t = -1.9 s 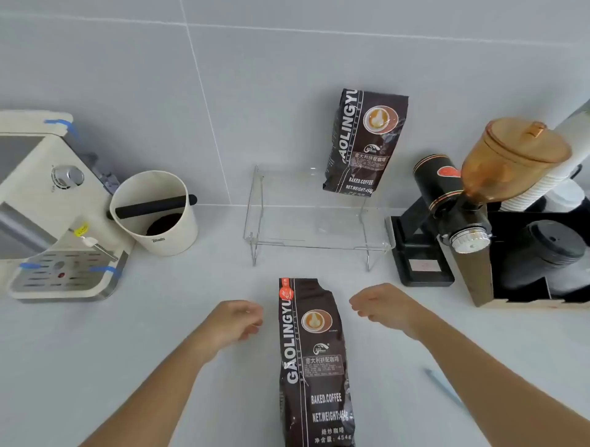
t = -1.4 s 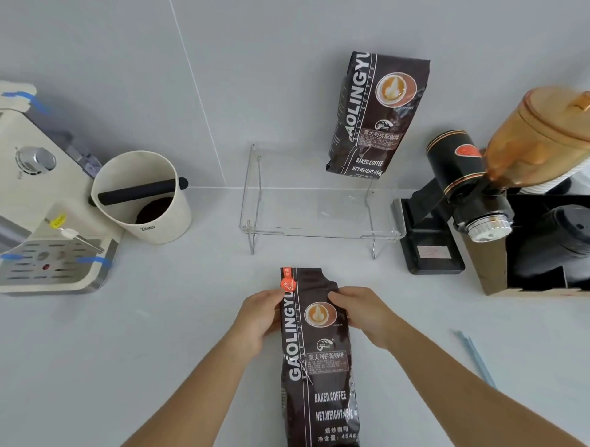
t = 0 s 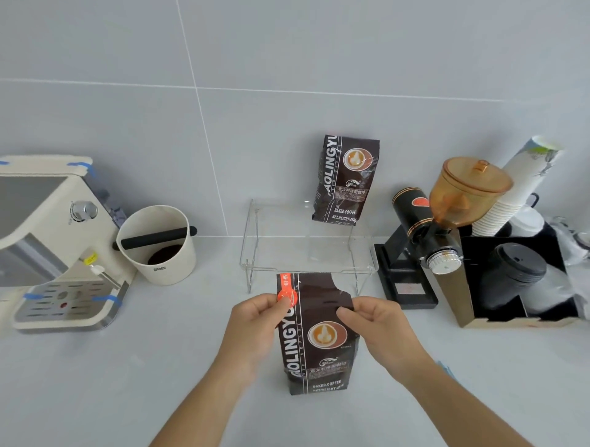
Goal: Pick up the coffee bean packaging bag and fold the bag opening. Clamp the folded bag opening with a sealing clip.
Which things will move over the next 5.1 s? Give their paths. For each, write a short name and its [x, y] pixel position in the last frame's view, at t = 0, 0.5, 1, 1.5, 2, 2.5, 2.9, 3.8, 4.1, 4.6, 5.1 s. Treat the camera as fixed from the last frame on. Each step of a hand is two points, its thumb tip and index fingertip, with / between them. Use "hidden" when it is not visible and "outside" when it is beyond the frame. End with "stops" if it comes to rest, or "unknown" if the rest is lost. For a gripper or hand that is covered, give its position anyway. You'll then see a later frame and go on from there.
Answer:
dark brown coffee bean bag: [318, 343] [323, 340] [323, 339] [323, 342] [321, 345] [321, 343] [321, 346] [323, 354] [326, 355] [340, 362] [345, 363]
left hand: [290, 298]/[294, 312] [295, 291]/[293, 275] [296, 291]/[293, 268] [301, 309]/[308, 277] [298, 303]/[304, 303] [300, 304]/[306, 298] [305, 331]/[309, 306] [296, 319]/[301, 333] [301, 317]/[306, 329] [313, 325]/[322, 335] [313, 327]/[326, 335]
right hand: [338, 313]/[331, 312] [344, 298]/[342, 276] [339, 290]/[337, 275] [333, 302]/[327, 282] [331, 303]/[327, 306] [331, 300]/[325, 297] [327, 303]/[323, 304] [344, 315]/[339, 323] [347, 313]/[341, 318] [402, 328]/[399, 326] [471, 405]/[466, 396]

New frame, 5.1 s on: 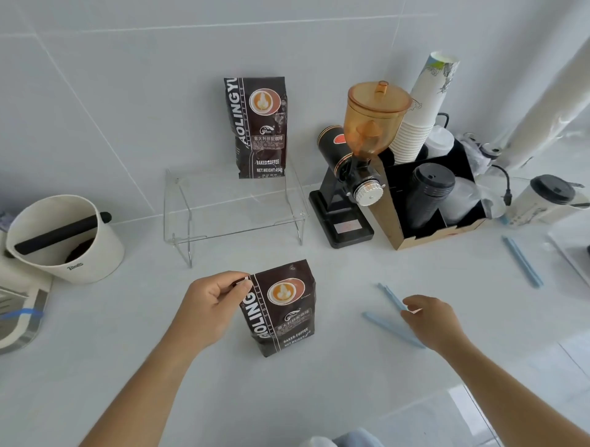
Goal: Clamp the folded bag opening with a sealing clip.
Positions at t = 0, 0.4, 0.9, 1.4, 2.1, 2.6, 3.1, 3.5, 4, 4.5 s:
light blue sealing clip: [395, 317] [397, 316] [391, 303] [343, 258] [271, 256] [263, 276] [257, 275] [254, 273] [246, 266] [245, 272]
left hand: [246, 282]/[258, 287] [245, 286]/[256, 286] [244, 281]/[254, 281] [239, 281]/[251, 273] [241, 282]/[249, 269] [242, 280]/[239, 249] [243, 280]/[244, 270] [243, 280]/[242, 272] [236, 287]/[241, 269] [229, 289]/[242, 277]
right hand: [406, 312]/[402, 306] [418, 326]/[412, 316] [415, 314]/[404, 308] [366, 266]/[355, 261] [307, 245]/[293, 240] [304, 250]/[286, 251] [319, 260]/[293, 253] [302, 270]/[292, 256] [295, 265]/[290, 254] [295, 266]/[289, 253]

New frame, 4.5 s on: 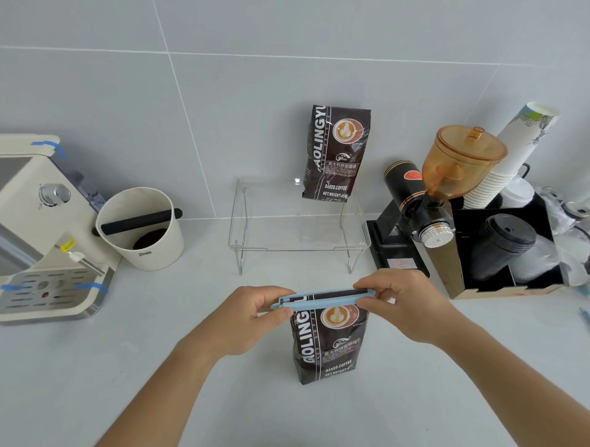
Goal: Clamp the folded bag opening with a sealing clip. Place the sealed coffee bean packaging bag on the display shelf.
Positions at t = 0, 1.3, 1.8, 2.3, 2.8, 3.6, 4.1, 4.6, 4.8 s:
dark brown coffee bean bag: [329, 336] [328, 338] [323, 327] [320, 316] [307, 255] [272, 143] [270, 148] stops
light blue sealing clip: [324, 299] [325, 301] [318, 280] [317, 263] [300, 191] [263, 86] [264, 103] stops
left hand: [290, 308]/[304, 299] [288, 315]/[297, 300] [306, 355]/[294, 321] [303, 344]/[306, 315] [285, 275]/[290, 254] [260, 160]/[262, 148] [259, 164]/[262, 152] [258, 164]/[258, 153] [258, 166]/[257, 154]
right hand: [359, 299]/[352, 284] [355, 330]/[346, 289] [347, 341]/[344, 302] [342, 324]/[340, 297] [329, 263]/[326, 238] [292, 158]/[289, 127] [285, 160]/[289, 133] [284, 156]/[282, 136] [285, 156]/[281, 137]

